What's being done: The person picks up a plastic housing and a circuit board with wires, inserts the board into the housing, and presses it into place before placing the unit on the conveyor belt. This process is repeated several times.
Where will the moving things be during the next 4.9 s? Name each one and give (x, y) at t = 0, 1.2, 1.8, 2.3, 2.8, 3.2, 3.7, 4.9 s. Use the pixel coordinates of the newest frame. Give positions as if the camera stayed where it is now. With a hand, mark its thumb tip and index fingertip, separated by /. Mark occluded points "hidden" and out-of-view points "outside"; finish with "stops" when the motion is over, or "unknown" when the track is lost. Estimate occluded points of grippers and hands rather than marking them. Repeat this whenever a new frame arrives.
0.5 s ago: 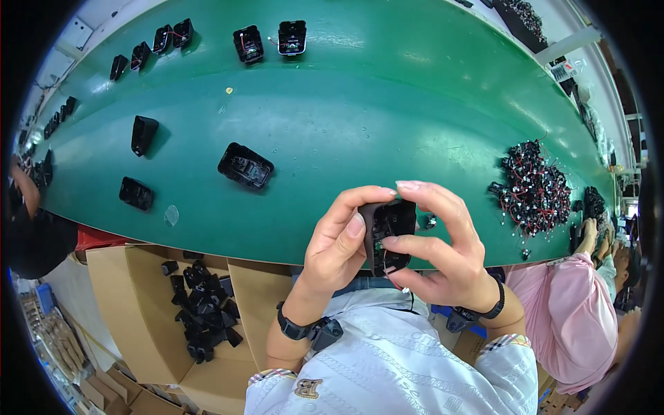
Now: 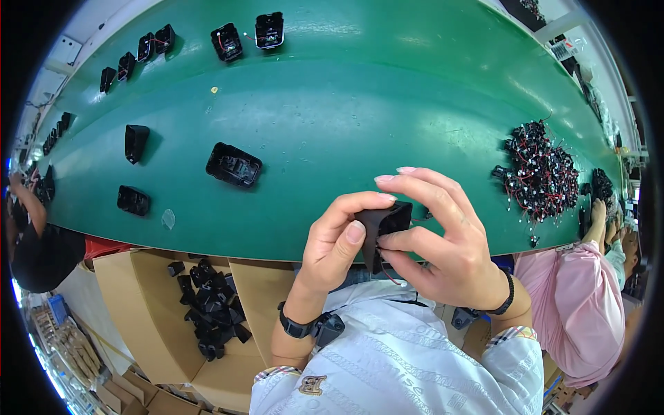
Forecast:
black plastic housing: (384, 230) (347, 217) (449, 205) (420, 210) (315, 27) (262, 29) stops
black plastic housing: (233, 165) (233, 165) (233, 165) (233, 165) (233, 165) (233, 165) (288, 164) (375, 196)
small circuit board with wires: (426, 213) (426, 213) (426, 213) (426, 213) (426, 213) (426, 213) (430, 220) (396, 242)
left hand: (353, 226)/(383, 202) (304, 196)/(325, 173) (398, 223)/(394, 173) (406, 229)/(394, 167) (246, 191)/(232, 177) (251, 187)/(224, 172) (301, 184)/(278, 140) (384, 254)/(378, 221)
right hand: (395, 251)/(392, 239) (344, 259)/(355, 238) (474, 221)/(424, 188) (452, 235)/(420, 223) (312, 53)/(321, 34) (301, 53)/(303, 26) (422, 234)/(425, 212) (404, 243)/(402, 241)

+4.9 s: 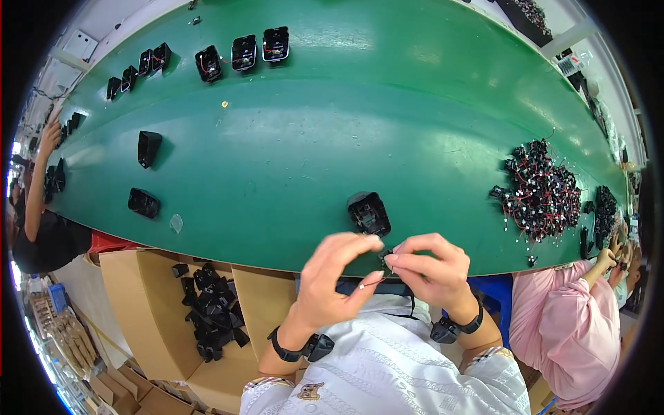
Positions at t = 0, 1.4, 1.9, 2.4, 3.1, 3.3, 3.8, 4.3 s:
black plastic housing: (369, 215) (374, 211) (390, 155) (365, 142) (364, 141) (365, 140) stops
small circuit board with wires: (388, 259) (389, 224) (391, 165) hidden hidden hidden hidden hidden
small circuit board with wires: (195, 21) (195, 21) (195, 21) (197, 16) (198, 12) (206, 11) (238, 91) (183, 93)
left hand: (376, 270)/(370, 239) (384, 239)/(361, 176) (228, 46)/(224, 39) (190, 23)/(191, 18) (205, 3)/(200, 3) outside (239, 83)/(256, 74) (177, 82)/(186, 76)
right hand: (396, 260)/(394, 259) (388, 231)/(389, 223) (398, 174)/(396, 169) (368, 163)/(370, 153) (361, 160)/(365, 149) (359, 154)/(363, 142) (365, 155)/(366, 146) (366, 151)/(366, 146)

